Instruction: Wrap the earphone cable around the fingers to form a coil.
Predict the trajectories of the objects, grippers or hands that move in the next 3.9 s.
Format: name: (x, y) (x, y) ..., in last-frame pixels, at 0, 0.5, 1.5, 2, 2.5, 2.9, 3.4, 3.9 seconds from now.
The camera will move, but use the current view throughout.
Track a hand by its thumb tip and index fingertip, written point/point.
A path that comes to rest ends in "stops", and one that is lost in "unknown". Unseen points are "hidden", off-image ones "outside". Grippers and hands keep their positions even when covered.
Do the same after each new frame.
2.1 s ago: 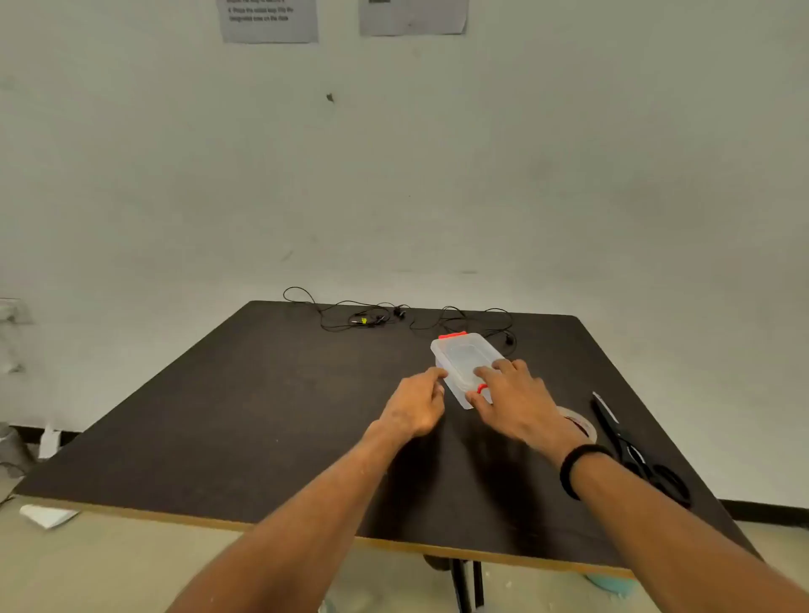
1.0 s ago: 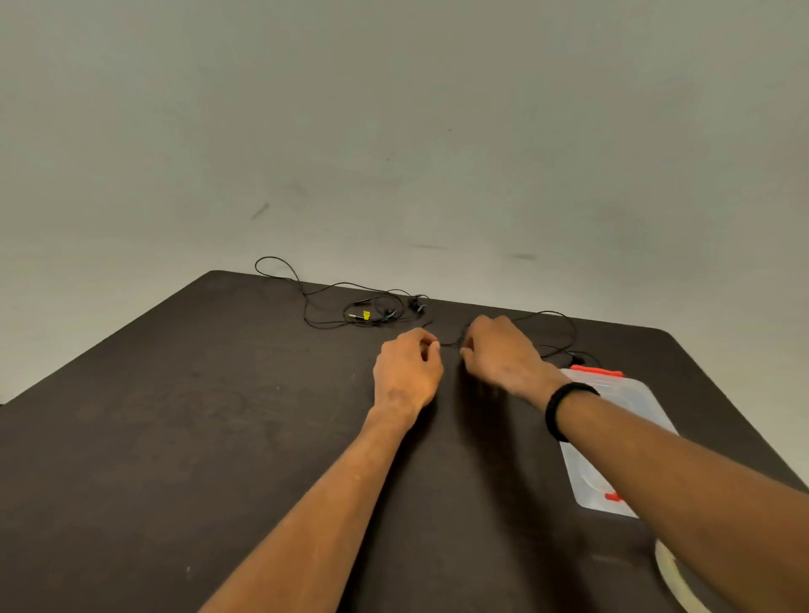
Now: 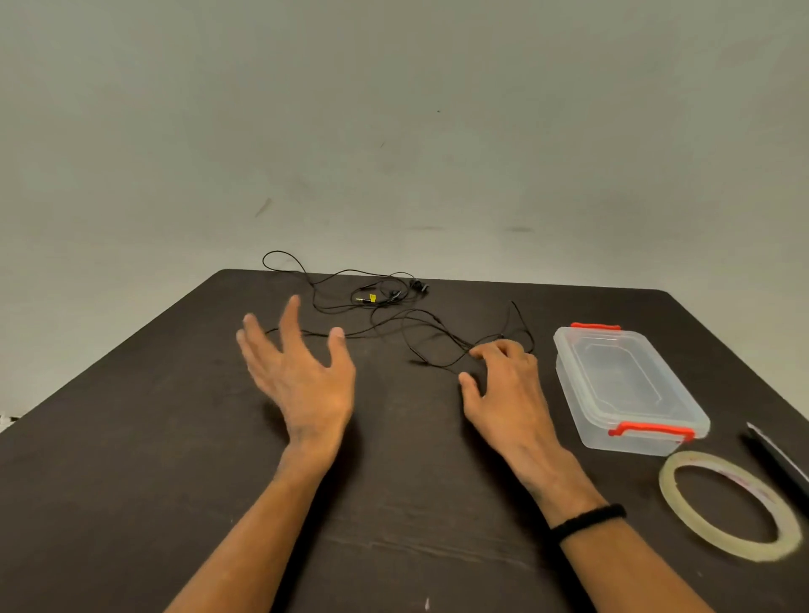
black earphones with yellow tag: (430, 331) (421, 325) (403, 350) (418, 376) (414, 382) (426, 392) (367, 383) (374, 336)
left hand: (335, 331)/(295, 301) (447, 371)/(429, 377) (376, 318)/(369, 328) (384, 313)/(378, 322) (419, 293)/(411, 292) (478, 352)/(477, 322) (393, 302)/(383, 309) (287, 412)/(272, 446)
right hand: (464, 374)/(473, 351) (467, 370)/(471, 341) (441, 369)/(440, 341) (429, 345)/(455, 320) (427, 358)/(429, 346) (452, 345)/(452, 329) (440, 284)/(437, 274) (533, 239)/(527, 228)

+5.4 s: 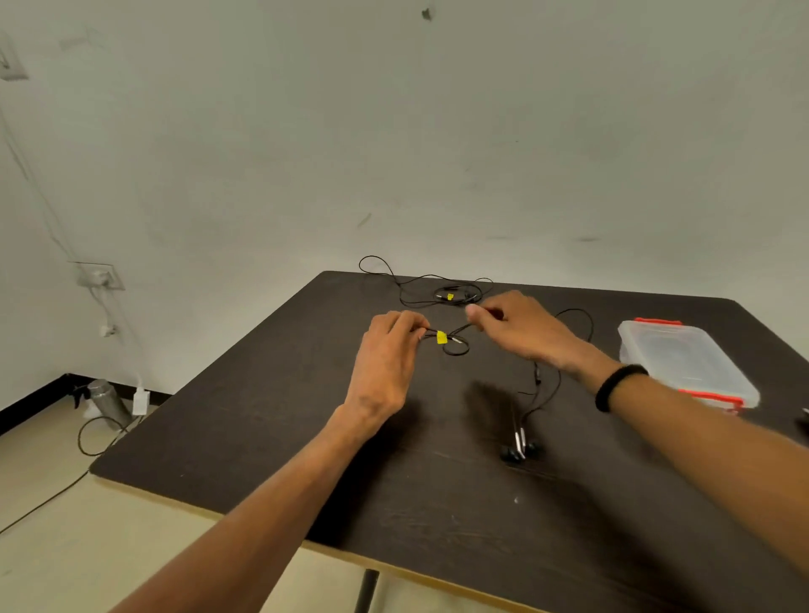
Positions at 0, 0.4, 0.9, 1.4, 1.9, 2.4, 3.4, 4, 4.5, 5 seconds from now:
black earphones with yellow tag: (506, 354) (526, 372) (532, 389) (549, 372) (557, 373) (563, 367) (565, 351) (541, 339) (565, 352) (602, 332)
left hand: (419, 330)/(423, 327) (503, 305)/(502, 302) (530, 330)/(536, 317) (532, 341)/(544, 318) (530, 317)/(525, 325) (563, 346)/(557, 348) (578, 317)/(557, 348) unknown
right hand: (469, 308)/(486, 335) (535, 303)/(516, 315) (537, 345)/(548, 337) (548, 304)/(537, 322) (554, 318)/(540, 327) (590, 281)/(583, 289) (601, 280)/(557, 349) (566, 284)/(552, 349) (672, 264)/(558, 260) (655, 272)/(585, 278)

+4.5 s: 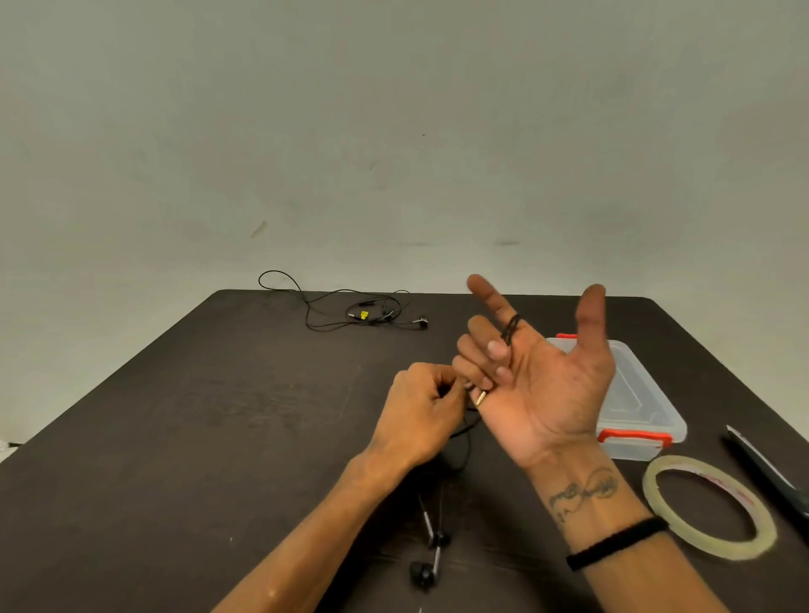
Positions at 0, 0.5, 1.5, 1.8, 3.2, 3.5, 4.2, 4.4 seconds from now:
black earphones with yellow tag: (478, 398) (518, 372) (427, 421) (469, 375) (477, 406) (446, 393) (451, 373) (496, 373)
left hand: (460, 378)/(455, 415) (483, 374)/(443, 410) (410, 302)/(377, 363) (442, 347)/(439, 387) (488, 350)/(467, 417) (437, 315)/(391, 372) (444, 350)/(411, 393) (443, 392)/(441, 418)
right hand: (590, 289)/(461, 285) (573, 295)/(497, 302) (441, 330)/(409, 449) (517, 295)/(429, 373) (490, 317)/(484, 391) (458, 331)/(449, 416) (487, 305)/(453, 398) (544, 298)/(486, 362)

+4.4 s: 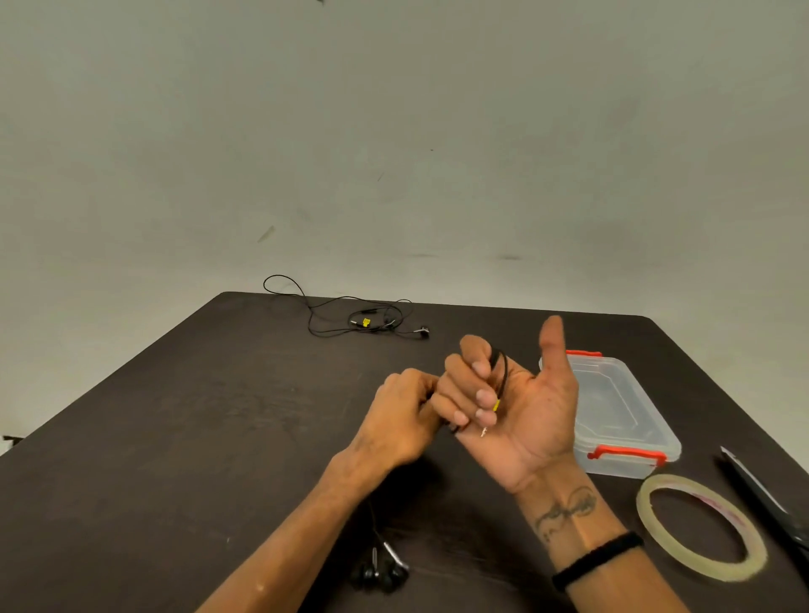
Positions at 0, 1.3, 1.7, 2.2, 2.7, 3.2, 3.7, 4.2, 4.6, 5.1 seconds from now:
black earphones with yellow tag: (496, 386) (498, 379) (503, 373) (463, 396) (493, 395) (457, 407) (423, 420) (483, 404) (529, 364) (461, 409)
left hand: (442, 402)/(440, 428) (462, 415)/(465, 333) (455, 425)/(478, 415) unknown
right hand: (545, 314)/(486, 374) (505, 325)/(499, 390) (498, 344)/(502, 376) (444, 327)/(435, 363) (564, 316)/(541, 360) (475, 332)/(450, 413) (437, 344)/(437, 443) (583, 298)/(519, 348) (638, 312)/(521, 298) (513, 320)/(428, 374)

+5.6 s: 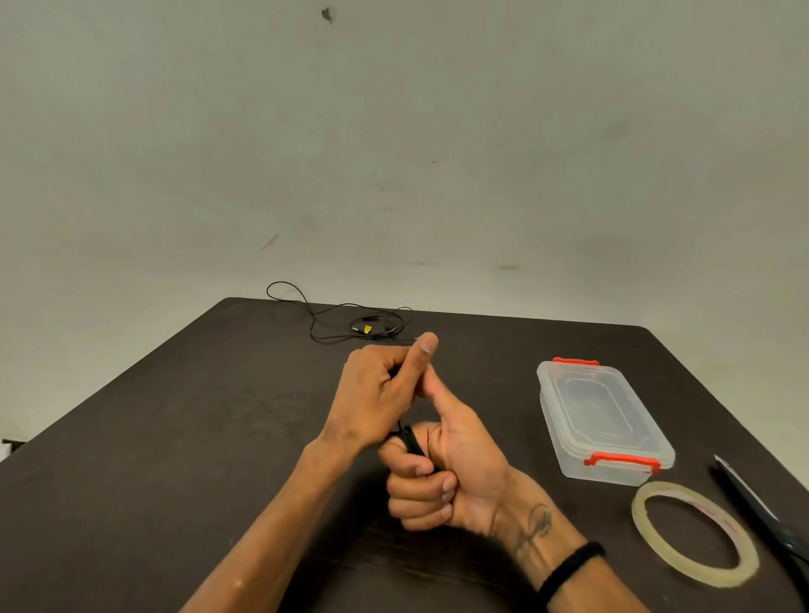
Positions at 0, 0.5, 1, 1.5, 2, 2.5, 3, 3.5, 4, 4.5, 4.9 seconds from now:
black earphones with yellow tag: (410, 440) (445, 425) (467, 426) (462, 401) (439, 384) (447, 378) (450, 413) (458, 390) (457, 397) (452, 399) (447, 402)
left hand: (431, 337)/(419, 396) (459, 371)/(484, 388) (464, 394)/(472, 401) (446, 368)/(449, 392) (421, 355)/(418, 378) (420, 356)/(423, 378) (407, 345)/(417, 353) (453, 383)/(460, 385) (428, 376)/(456, 382) (436, 390)/(449, 374) (439, 393)/(442, 388)
right hand: (419, 364)/(425, 464) (458, 347)/(486, 422) (488, 342)/(507, 417) (481, 345)/(464, 393) (448, 376)/(447, 360) (466, 367)/(459, 350) (454, 391)/(444, 379) (468, 367)/(462, 349) (464, 372)/(458, 356) (459, 375)/(454, 361) (452, 379)/(444, 366)

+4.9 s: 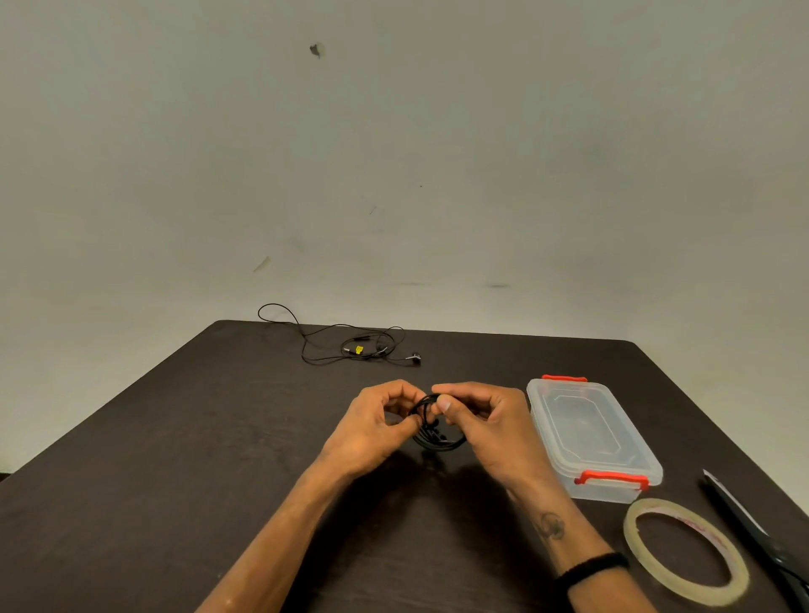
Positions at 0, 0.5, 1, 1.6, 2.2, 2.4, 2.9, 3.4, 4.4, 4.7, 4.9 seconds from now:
black earphones with yellow tag: (437, 423) (436, 427) (443, 432) (424, 413) (427, 407) (438, 408) (438, 409) (444, 402) (449, 394) (439, 400) (450, 404)
left hand: (430, 414)/(432, 409) (444, 418)/(429, 395) (430, 403)/(437, 391) (398, 366)/(407, 375) (413, 380)/(410, 380) (419, 388)/(423, 390) (386, 351)/(407, 365) (431, 404)/(431, 377) (402, 382)/(410, 378) (381, 356)/(385, 356) (401, 376)/(408, 376)
right hand: (441, 400)/(433, 387) (442, 401)/(432, 388) (443, 400)/(439, 387) (439, 401)/(437, 387) (453, 399)/(447, 379) (458, 393)/(453, 373) (457, 392)/(451, 372) (463, 387)/(458, 369) (477, 379)/(468, 371) (466, 386)/(457, 380) (471, 388)/(462, 380)

